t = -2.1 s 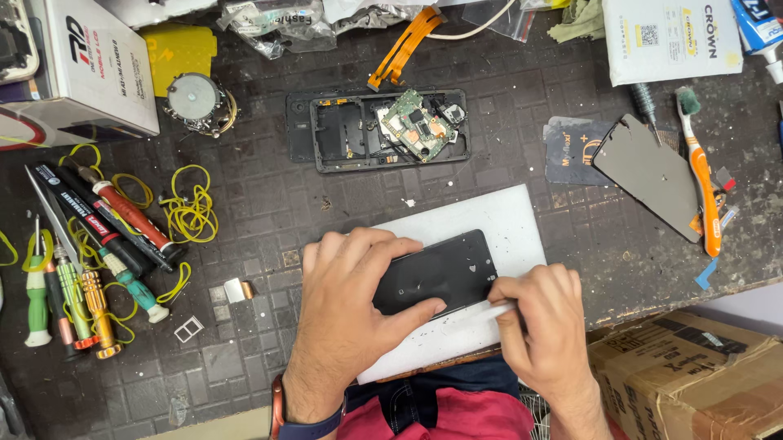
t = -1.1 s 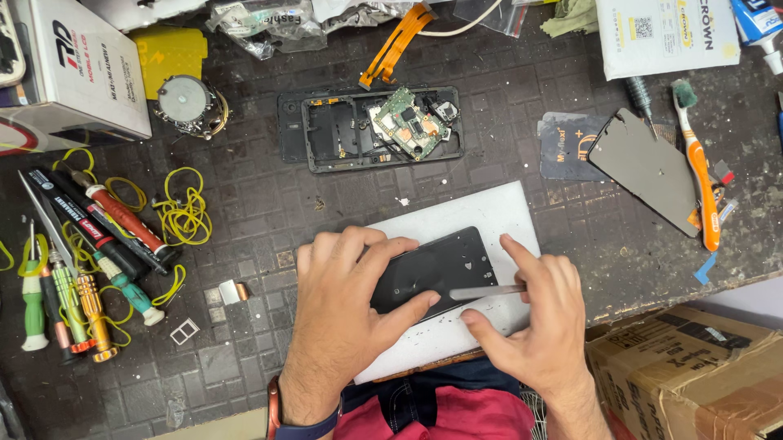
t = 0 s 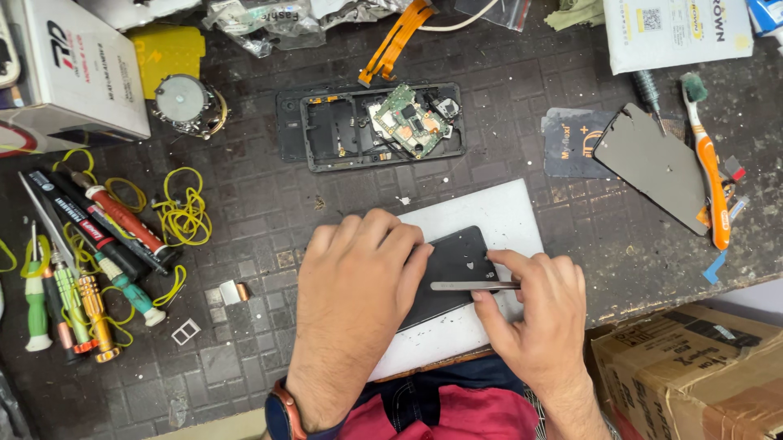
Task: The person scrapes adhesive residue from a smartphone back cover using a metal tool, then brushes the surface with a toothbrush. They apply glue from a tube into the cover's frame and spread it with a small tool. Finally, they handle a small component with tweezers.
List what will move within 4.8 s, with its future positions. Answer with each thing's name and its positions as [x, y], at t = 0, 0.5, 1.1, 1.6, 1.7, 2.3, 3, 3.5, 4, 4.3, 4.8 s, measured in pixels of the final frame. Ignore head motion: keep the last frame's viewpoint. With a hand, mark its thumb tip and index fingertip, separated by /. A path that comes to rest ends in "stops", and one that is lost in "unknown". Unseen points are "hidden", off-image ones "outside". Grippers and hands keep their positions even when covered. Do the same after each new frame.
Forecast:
black smartphone panel: [422, 279] [428, 277] [423, 275] [422, 277] [423, 277] [421, 275] [422, 275] [423, 272] [431, 285] [423, 333] [420, 294]
metal tweezers: [489, 286] [488, 284] [485, 284] [485, 284] [485, 284] [487, 284] [487, 286] [504, 283] [494, 277] [517, 281] [631, 324]
left hand: [427, 253]/[415, 243] [428, 251]/[414, 247] [419, 249]/[420, 237] [421, 246]/[417, 242] [422, 247]/[417, 241] [420, 247]/[417, 239] [420, 248]/[415, 240] [419, 250]/[414, 241] [458, 311]/[422, 232] [440, 337]/[411, 314] [420, 253]/[394, 234]
right hand: [475, 290]/[492, 254] [471, 290]/[489, 253] [470, 290]/[489, 252] [469, 291]/[488, 252] [469, 291]/[486, 252] [471, 290]/[488, 251] [471, 294]/[488, 251] [477, 289]/[503, 248] [488, 282]/[506, 246] [524, 280]/[523, 276] [592, 295]/[603, 292]

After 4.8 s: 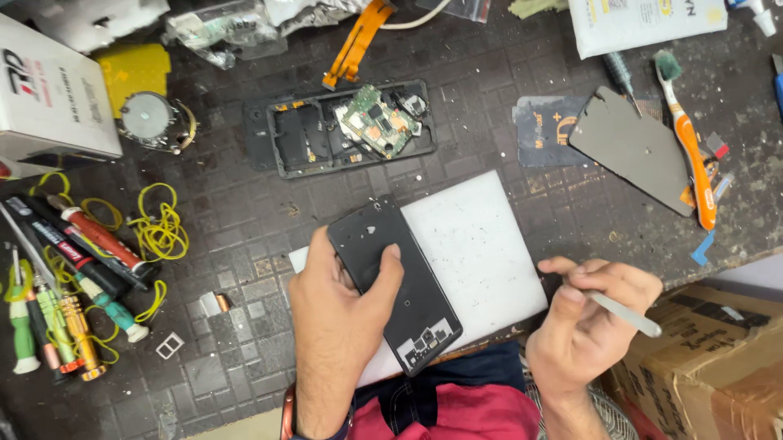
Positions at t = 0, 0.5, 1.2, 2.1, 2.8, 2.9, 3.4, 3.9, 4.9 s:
black smartphone panel: [396, 286] [393, 279] [394, 277] [395, 276] stops
metal tweezers: [608, 304] [575, 357] [536, 394] [536, 394] [503, 399] [503, 400] [522, 396] [512, 397] [498, 401]
right hand: [569, 277]/[581, 273] [509, 329]/[521, 318] [485, 359]/[500, 351] [485, 353]/[499, 348] [469, 350]/[487, 350] [470, 351]/[488, 351] [479, 348]/[496, 346] [473, 349]/[490, 347] [468, 335]/[473, 338]

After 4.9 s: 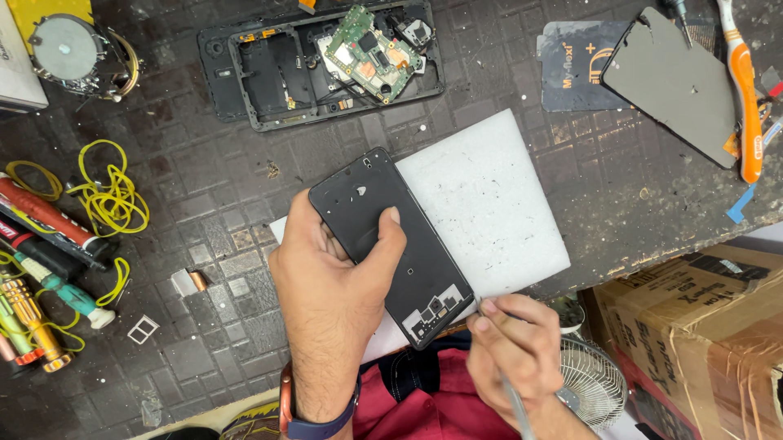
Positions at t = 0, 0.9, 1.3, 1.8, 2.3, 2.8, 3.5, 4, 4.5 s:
metal tweezers: [509, 386] [575, 348] [560, 375] [501, 391] [501, 390] [586, 338] [576, 349] [580, 344] [557, 362]
right hand: [474, 312]/[483, 321] [502, 315]/[517, 305] [492, 316]/[500, 310] [476, 321]/[476, 324] [474, 306]/[474, 318] [524, 321]/[546, 298] [512, 316]/[547, 311] [516, 312]/[551, 306] [502, 314]/[535, 310]

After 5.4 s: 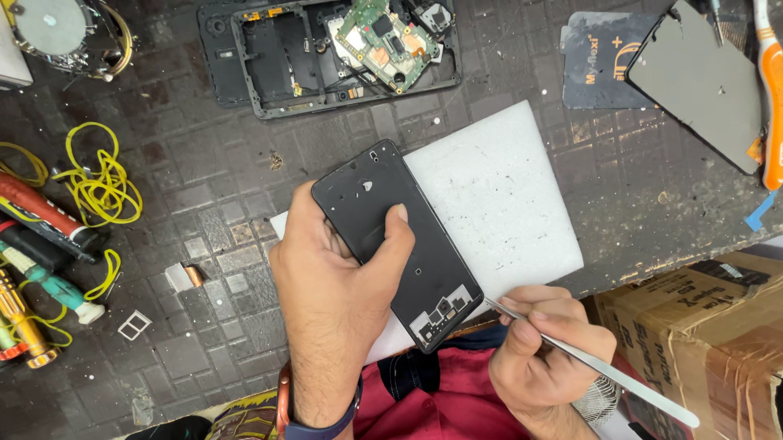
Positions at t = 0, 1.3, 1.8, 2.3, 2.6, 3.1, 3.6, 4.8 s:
black smartphone panel: [399, 247] [395, 246] [396, 245] [394, 243] [387, 241] [372, 245] [367, 245] [375, 244]
metal tweezers: [587, 359] [558, 375] [542, 375] [530, 371] [617, 345] [494, 281] [489, 262] [501, 266]
left hand: [401, 207]/[363, 185] [396, 207]/[361, 187] [398, 207]/[361, 190] [398, 204]/[360, 184] [393, 210]/[351, 188] [374, 222]/[334, 202] [370, 217]/[323, 202] [373, 216]/[330, 194]
right hand: [521, 314]/[551, 310] [496, 321]/[537, 321] [497, 314]/[529, 321] [488, 305]/[509, 312] [554, 303]/[551, 301] [472, 280]/[485, 270] [466, 270]/[492, 268] [480, 277]/[495, 260]

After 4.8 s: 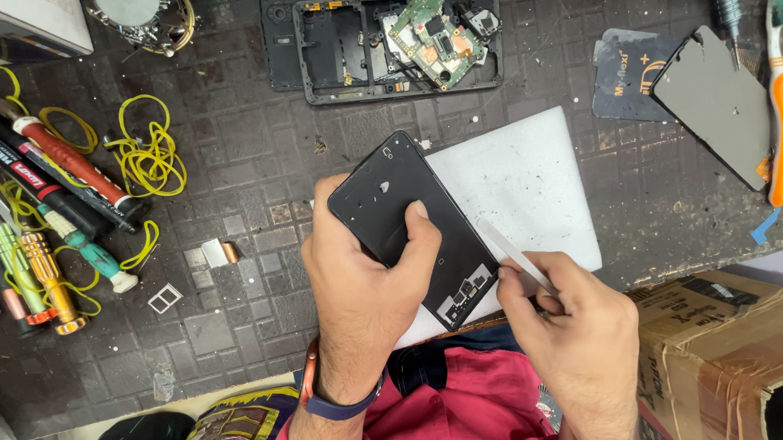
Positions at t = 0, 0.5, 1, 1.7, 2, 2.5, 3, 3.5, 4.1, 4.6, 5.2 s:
black smartphone panel: [418, 233] [419, 232] [435, 256] [475, 229] [474, 223] stops
metal tweezers: [529, 266] [511, 256] [550, 282] [610, 278] [555, 315] [564, 318] [559, 314] [558, 328] [498, 387] stops
left hand: [418, 206]/[380, 182] [420, 205]/[381, 181] [439, 213]/[408, 182] [510, 195]/[492, 163] [508, 188]/[491, 163] [510, 185]/[489, 160] [506, 184]/[484, 162] [506, 183]/[486, 161] [508, 185]/[493, 162] [508, 183]/[491, 161] [504, 183]/[486, 164]
right hand: [507, 276]/[522, 260] [509, 274]/[520, 259] [554, 306]/[537, 314] [563, 279]/[577, 262] [514, 320]/[516, 309] [518, 318]/[526, 304] [516, 318]/[512, 306] [507, 327]/[510, 320] [484, 354]/[493, 351] [475, 357]/[490, 356] [476, 352]/[490, 351]

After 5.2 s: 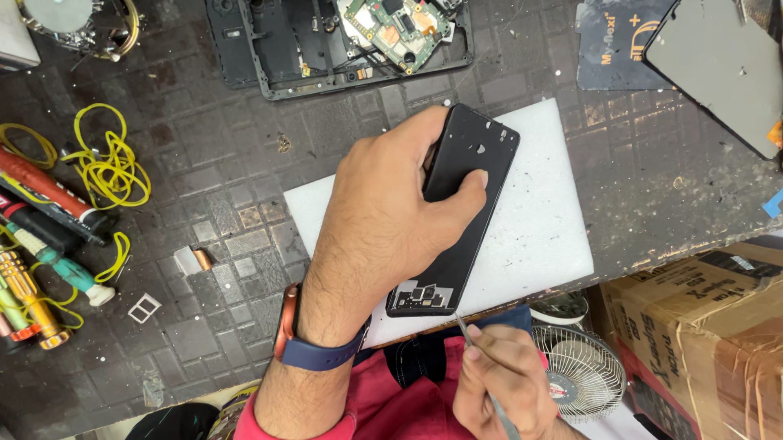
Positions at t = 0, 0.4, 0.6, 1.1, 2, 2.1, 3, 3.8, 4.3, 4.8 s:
black smartphone panel: [453, 214] [453, 215] [452, 215] [463, 206] [434, 196] [437, 196] [440, 192] [442, 208] [439, 202] [445, 207]
metal tweezers: [489, 389] [498, 387] [501, 389] [641, 404] [560, 279] [550, 263] [539, 232] [593, 219] [538, 280] [545, 257]
left hand: [482, 175]/[463, 154] [481, 173]/[463, 150] [478, 176]/[457, 156] [486, 163]/[471, 128] [439, 156]/[430, 145] [445, 153]/[432, 147] [449, 149]/[429, 147] [451, 151]/[439, 148] [443, 141]/[440, 115] [451, 149]/[436, 151]
right hand: [466, 349]/[479, 349] [472, 339]/[482, 341] [474, 337]/[483, 341] [588, 378]/[568, 358] [507, 273]/[521, 278] [508, 268]/[526, 273] [504, 260]/[527, 267] [556, 255]/[544, 261] [502, 288]/[511, 270] [517, 277]/[529, 278]

